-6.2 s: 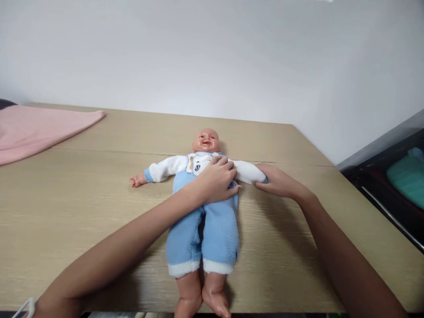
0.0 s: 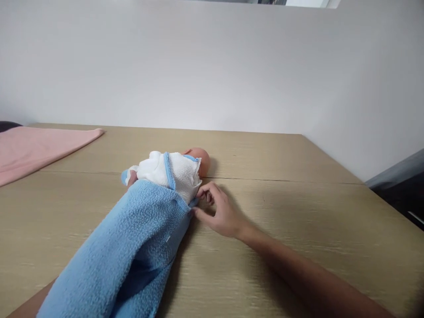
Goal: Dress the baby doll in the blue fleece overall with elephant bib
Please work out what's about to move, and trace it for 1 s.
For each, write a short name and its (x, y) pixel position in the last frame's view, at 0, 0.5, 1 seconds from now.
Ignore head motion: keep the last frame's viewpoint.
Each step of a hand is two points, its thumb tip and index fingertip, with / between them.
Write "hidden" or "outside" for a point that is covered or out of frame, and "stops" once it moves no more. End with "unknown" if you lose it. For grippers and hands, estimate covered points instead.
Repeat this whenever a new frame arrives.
right hand: (196, 209)/(200, 198) (215, 203)/(217, 200) (247, 214)/(236, 208)

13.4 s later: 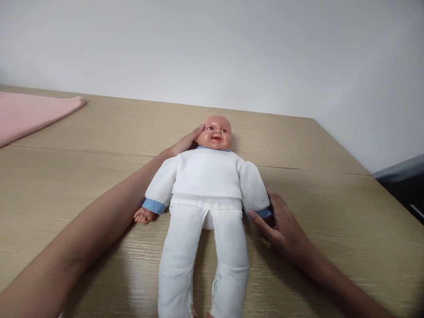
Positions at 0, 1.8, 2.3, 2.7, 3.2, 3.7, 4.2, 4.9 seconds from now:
left hand: (205, 122)/(221, 135) outside/(209, 306) unknown
right hand: (250, 209)/(254, 188) outside unknown

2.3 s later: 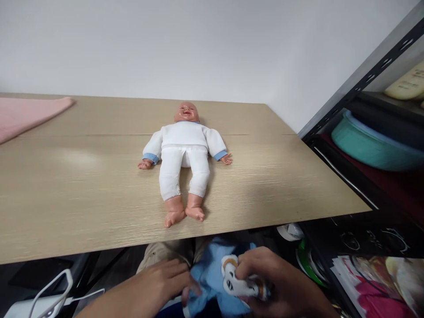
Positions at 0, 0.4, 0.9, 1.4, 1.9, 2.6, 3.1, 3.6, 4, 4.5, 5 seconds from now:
blue fleece overall with elephant bib: (222, 281) (227, 280) (189, 241) (188, 222) (190, 227) (176, 216) (181, 213) (174, 214) (171, 214) (181, 203) (184, 196)
left hand: outside/(201, 286) outside/(218, 283) (191, 219)/(175, 200) (179, 188)/(187, 173) (170, 248)/(177, 219) (149, 223)/(168, 216) (172, 221)/(174, 202) (162, 209)/(162, 201) (165, 218)/(166, 212) (170, 208)/(167, 187) (164, 196)/(161, 185)
right hand: (245, 299)/(240, 286) (243, 297)/(242, 296) (198, 241)/(194, 213) (197, 189)/(188, 175) (188, 199)/(178, 191) (177, 224)/(163, 210) (181, 204)/(177, 202) (167, 211)/(160, 202) (174, 214)/(174, 201) (181, 202)/(174, 191) (188, 196)/(179, 182)

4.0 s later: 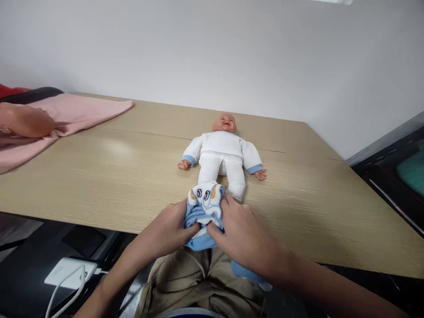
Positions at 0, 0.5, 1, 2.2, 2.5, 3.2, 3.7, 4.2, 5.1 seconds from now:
blue fleece overall with elephant bib: (205, 219) (216, 211) (221, 204) (225, 197) (230, 196) (239, 200) (239, 197) (238, 186) (243, 186)
left hand: (200, 221)/(200, 215) (206, 213)/(203, 191) (203, 200)/(201, 188) (198, 193)/(202, 179) (211, 164)/(208, 154) (234, 196)/(239, 186) (240, 177)/(238, 184) (225, 187)/(234, 186) (245, 197)/(246, 192)
right hand: (209, 219)/(208, 206) (218, 209)/(211, 197) (225, 205)/(217, 189) (231, 190)/(228, 183) (247, 183)/(232, 173) (250, 192)/(243, 190) (252, 195)/(233, 184) (258, 180)/(244, 184) (253, 186)/(252, 179)

